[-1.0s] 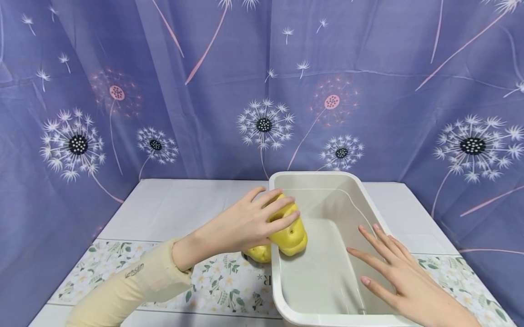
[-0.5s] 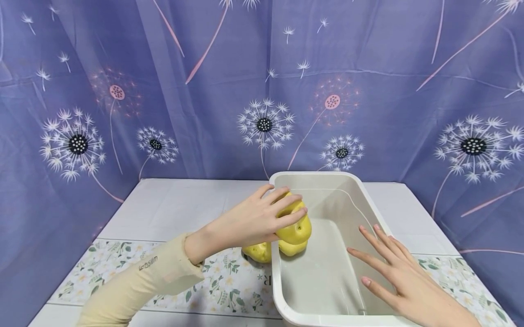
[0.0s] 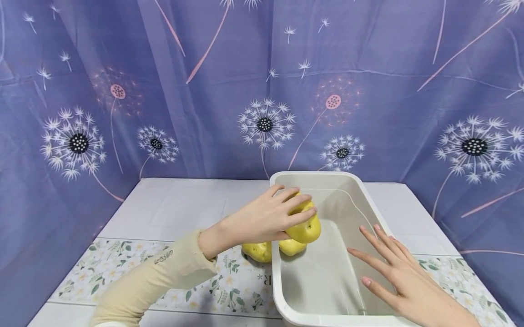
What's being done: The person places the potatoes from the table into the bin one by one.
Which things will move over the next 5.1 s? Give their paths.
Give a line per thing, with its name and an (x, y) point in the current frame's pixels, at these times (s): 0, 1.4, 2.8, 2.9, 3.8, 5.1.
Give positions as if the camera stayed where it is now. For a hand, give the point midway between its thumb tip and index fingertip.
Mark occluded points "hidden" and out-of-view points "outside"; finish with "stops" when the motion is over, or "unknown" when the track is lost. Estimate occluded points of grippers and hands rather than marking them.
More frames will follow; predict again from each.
yellow potato: (301, 222) (312, 223) (317, 228) (318, 229) (321, 236) (323, 244)
left hand: (305, 226) (317, 229) (321, 231) (322, 232) (324, 238) (325, 237)

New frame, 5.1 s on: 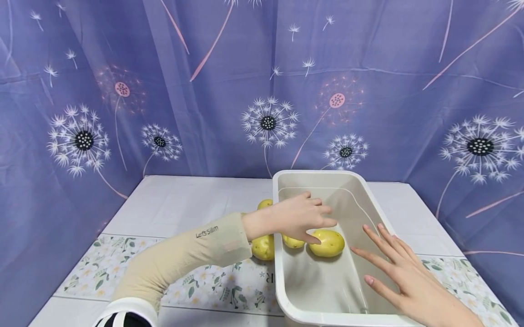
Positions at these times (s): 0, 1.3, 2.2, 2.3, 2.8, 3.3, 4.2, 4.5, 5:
left hand: (328, 236) (312, 233) (300, 234) (298, 234) (291, 236) (284, 239) (273, 242) (269, 244) (263, 247)

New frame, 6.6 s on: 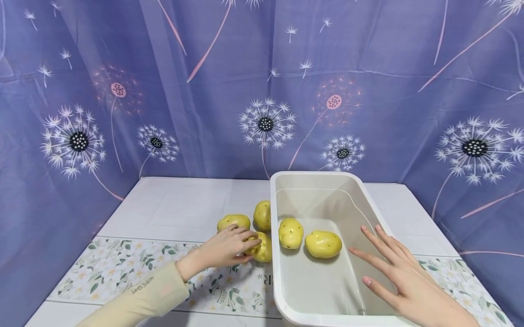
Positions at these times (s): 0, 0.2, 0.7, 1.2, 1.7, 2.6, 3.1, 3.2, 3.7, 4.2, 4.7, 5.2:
yellow potato: (260, 247) (260, 247) (260, 247) (260, 247) (261, 248) (259, 251) (258, 254) (257, 254) (255, 255) (252, 254) (250, 253) (247, 253)
left hand: (260, 249) (261, 249) (261, 249) (263, 248) (264, 249) (261, 254) (259, 256) (259, 256) (257, 257) (255, 257) (251, 256) (248, 257)

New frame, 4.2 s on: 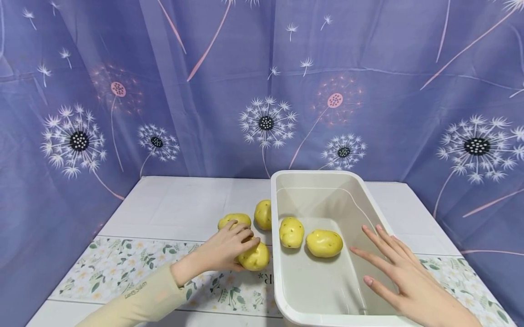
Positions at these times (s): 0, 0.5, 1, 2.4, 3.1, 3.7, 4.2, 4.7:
yellow potato: (253, 254) (250, 254) (246, 254) (247, 235) (254, 222) (266, 219) (276, 216) (290, 220)
left hand: (255, 256) (252, 256) (248, 257) (247, 238) (254, 224) (266, 222) (276, 219) (290, 224)

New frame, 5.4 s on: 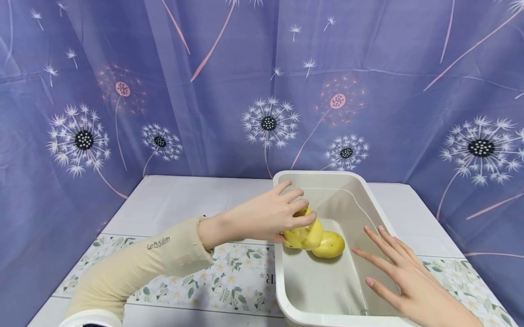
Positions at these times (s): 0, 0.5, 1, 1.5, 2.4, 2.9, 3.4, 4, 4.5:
yellow potato: (302, 228) (308, 235) (313, 239) (313, 239) (316, 245) (316, 245) (315, 252) (319, 302) (319, 302)
left hand: (302, 230) (311, 237) (315, 239) (313, 238) (315, 241) (316, 243) (317, 244) (317, 242) (314, 239)

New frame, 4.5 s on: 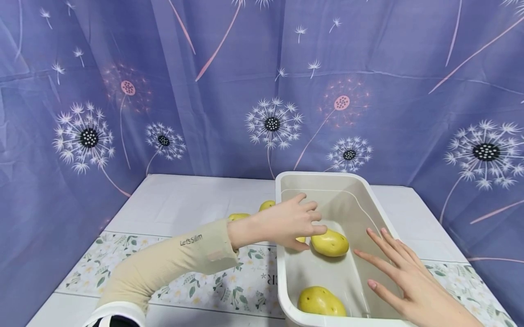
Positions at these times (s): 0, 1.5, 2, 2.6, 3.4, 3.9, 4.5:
left hand: (317, 240) (292, 235) (282, 234) (274, 236) (258, 222) (252, 215) (248, 211)
right hand: (362, 269) (371, 255) (372, 245) unknown

